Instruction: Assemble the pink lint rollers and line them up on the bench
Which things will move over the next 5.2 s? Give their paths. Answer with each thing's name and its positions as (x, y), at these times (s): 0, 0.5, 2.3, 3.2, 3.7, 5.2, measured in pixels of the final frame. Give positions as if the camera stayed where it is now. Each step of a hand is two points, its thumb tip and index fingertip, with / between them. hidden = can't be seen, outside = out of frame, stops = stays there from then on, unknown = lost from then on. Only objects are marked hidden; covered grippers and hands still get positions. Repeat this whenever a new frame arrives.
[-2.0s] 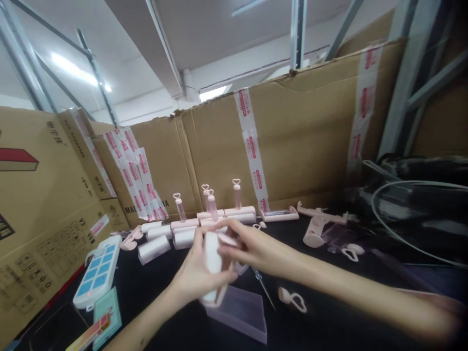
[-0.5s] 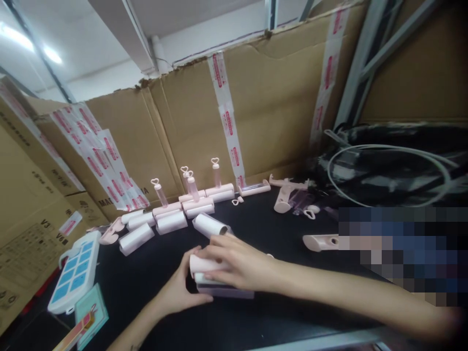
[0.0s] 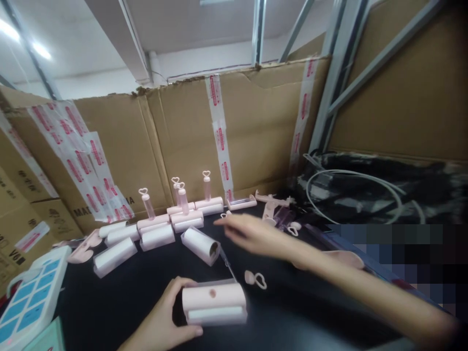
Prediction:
white lint roll: (216, 315) (215, 316) (209, 328) (223, 343) outside outside
pink roller frame: (214, 295) (212, 297) (203, 314) (212, 331) (215, 350) outside
clear purple roller cover: (216, 322) (215, 321) (213, 327) (226, 349) outside outside
translucent pink handle tube: hidden hidden hidden (215, 299) (205, 313) (209, 333)
pink heart-loop cap: (255, 280) (255, 280) (255, 280) (255, 280) (251, 280) (212, 292)
left hand: (194, 328)/(196, 285) (193, 327)/(195, 286) (200, 342)/(188, 304) outside/(199, 337) outside/(200, 258) (219, 290)/(220, 296)
right hand: (231, 234)/(218, 227) (277, 223)/(268, 221) unknown

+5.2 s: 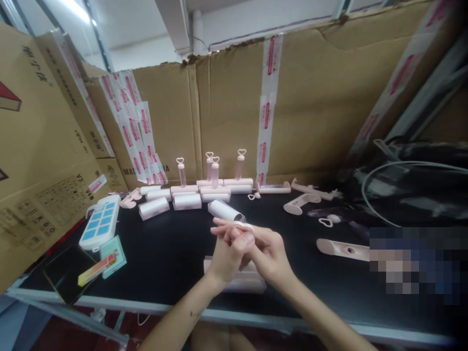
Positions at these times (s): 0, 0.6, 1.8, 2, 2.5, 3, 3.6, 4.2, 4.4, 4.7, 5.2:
white lint roll: (241, 284) (244, 298) (233, 284) (240, 285) (276, 197) (231, 207) (228, 203) stops
pink roller frame: (238, 270) (250, 287) (232, 266) (236, 266) (285, 184) (233, 198) (237, 195) stops
clear purple roller cover: (241, 290) (247, 312) (224, 286) (237, 286) (287, 198) (234, 210) (238, 205) stops
translucent pink handle tube: (240, 255) (242, 264) (244, 255) (244, 254) (278, 169) (231, 185) (232, 181) stops
pink heart-loop cap: (245, 234) (244, 230) (245, 226) (253, 229) (276, 147) (231, 168) stops
white lint roll: (225, 211) (225, 211) (225, 211) (225, 211) (234, 217) (224, 226) (283, 220) (279, 216) (270, 219) (237, 201) (226, 211)
clear purple roller cover: (221, 215) (221, 215) (221, 215) (221, 215) (232, 224) (225, 234) (272, 192) (223, 232) (225, 242) stops
round pink end plug: hidden hidden hidden hidden hidden hidden hidden (262, 202) (248, 209) hidden hidden
left hand: (251, 234)/(249, 241) (221, 226)/(247, 242) unknown
right hand: (234, 233)/(217, 232) (225, 235)/(215, 230) (217, 232)/(213, 239) (228, 230)/(225, 232) (264, 141)/(270, 159) (226, 167)/(233, 170) (278, 196)/(271, 199) (270, 202)/(259, 198) (256, 203)/(248, 202) (228, 183)/(221, 178) (228, 191)/(226, 208)

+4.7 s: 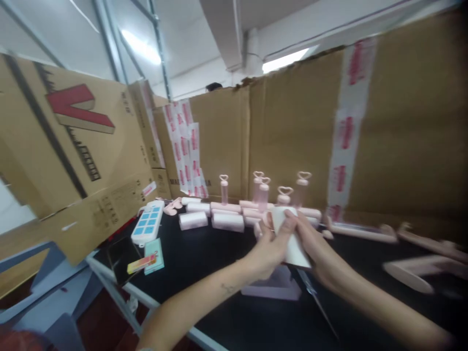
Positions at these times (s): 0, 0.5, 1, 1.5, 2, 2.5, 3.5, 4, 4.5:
white lint roll: (292, 239) (276, 248) (276, 246) (273, 252) (275, 256) (256, 231) (242, 237) (250, 241) (251, 240)
pink roller frame: (423, 270) (423, 270) (423, 270) (423, 270) (423, 270) (423, 270) (423, 270) (397, 253) hidden
round pink end plug: hidden hidden hidden hidden (290, 222) (299, 216) (239, 247) (249, 251) (257, 256)
left hand: (291, 218)/(277, 213) (271, 225)/(295, 243) (282, 230)/(290, 232) (283, 236)/(271, 214) (293, 247)/(275, 211) (258, 215)/(252, 207) (246, 224)/(252, 226) (252, 223)/(258, 226) (250, 220)/(246, 221)
right hand: (280, 215)/(271, 206) (280, 224)/(276, 244) (295, 216)/(289, 217) (297, 228)/(280, 223) (304, 229)/(288, 224) (307, 218)/(295, 205) (326, 253)/(299, 242) (388, 244)/(380, 241) unknown

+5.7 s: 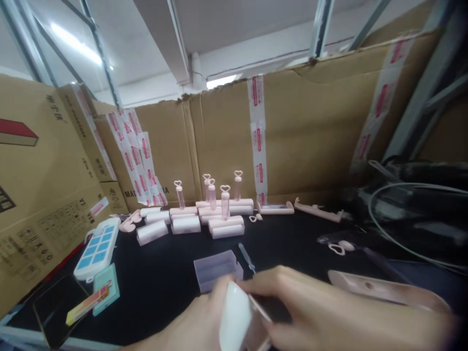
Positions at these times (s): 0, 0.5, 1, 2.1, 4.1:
white lint roll: (235, 317) outside outside (215, 281) (224, 292)
clear purple roller cover: (218, 269) (218, 269) (218, 269) (219, 292) (224, 298)
pink roller frame: (260, 312) outside outside (200, 264) (213, 280)
left hand: outside/(245, 290) outside/(251, 341) outside/(244, 309) (204, 301)/(204, 254) (210, 303)/(205, 269)
right hand: (266, 321)/(248, 320) outside unknown

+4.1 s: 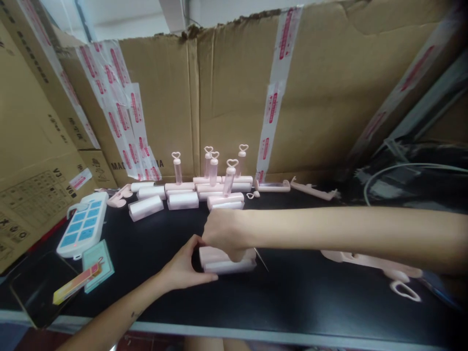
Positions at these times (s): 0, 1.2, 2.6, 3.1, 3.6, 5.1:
white lint roll: (228, 265) (253, 282) (202, 229) (190, 217) stops
clear purple roller cover: (228, 270) (253, 289) (205, 237) (206, 222) stops
pink roller frame: (218, 254) (251, 264) (202, 219) (192, 207) stops
translucent pink handle tube: hidden (235, 242) (199, 200) (196, 190) stops
pink heart-loop cap: (253, 195) (263, 182) (196, 176) (194, 173) stops
white lint roll: (146, 207) (146, 207) (149, 204) (165, 219) (282, 249) (244, 205)
clear purple roller cover: (148, 213) (148, 213) (152, 211) (162, 227) (266, 219) (229, 259)
left hand: (215, 276)/(208, 243) (250, 226)/(259, 242) (160, 208)/(153, 189) (164, 224)/(160, 196) (261, 243)/(299, 240) (225, 211)/(235, 210)
right hand: (229, 246)/(226, 253) (267, 181)/(251, 187) (191, 178)/(193, 187) (259, 233)/(237, 223) (271, 224)/(267, 230) (239, 213)/(251, 182)

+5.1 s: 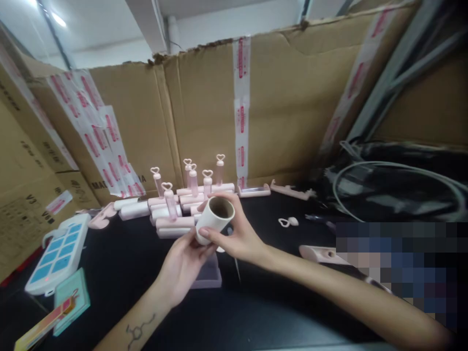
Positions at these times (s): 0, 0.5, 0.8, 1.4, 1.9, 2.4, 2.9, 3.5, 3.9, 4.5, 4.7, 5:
white lint roll: (214, 219) (222, 228) (197, 216) (224, 232) (222, 246) (179, 254) (175, 251) (189, 249) (198, 257) outside outside outside
pink roller frame: (290, 191) (290, 191) (290, 191) (290, 191) (290, 191) (281, 182) (284, 188) (212, 236) (208, 233) outside outside (241, 330)
round pink end plug: (220, 249) (223, 247) (224, 247) (233, 230) (205, 244) (174, 271) (184, 265) hidden hidden hidden hidden hidden
left hand: (196, 227)/(205, 225) (188, 227)/(195, 221) (176, 218)/(182, 207) (195, 225)/(198, 215) (194, 234)/(196, 225) (177, 223)/(186, 226) (175, 218)/(185, 221) (176, 209)/(184, 209) (210, 225)/(184, 201) outside/(243, 334) unknown
right hand: (204, 229)/(212, 197) (212, 253)/(206, 203) (229, 257)/(216, 246) (230, 244)/(223, 221) (218, 263)/(208, 236) (265, 183)/(265, 180) (279, 170)/(264, 178) (202, 204)/(190, 205) (203, 211)/(198, 196) outside outside unknown

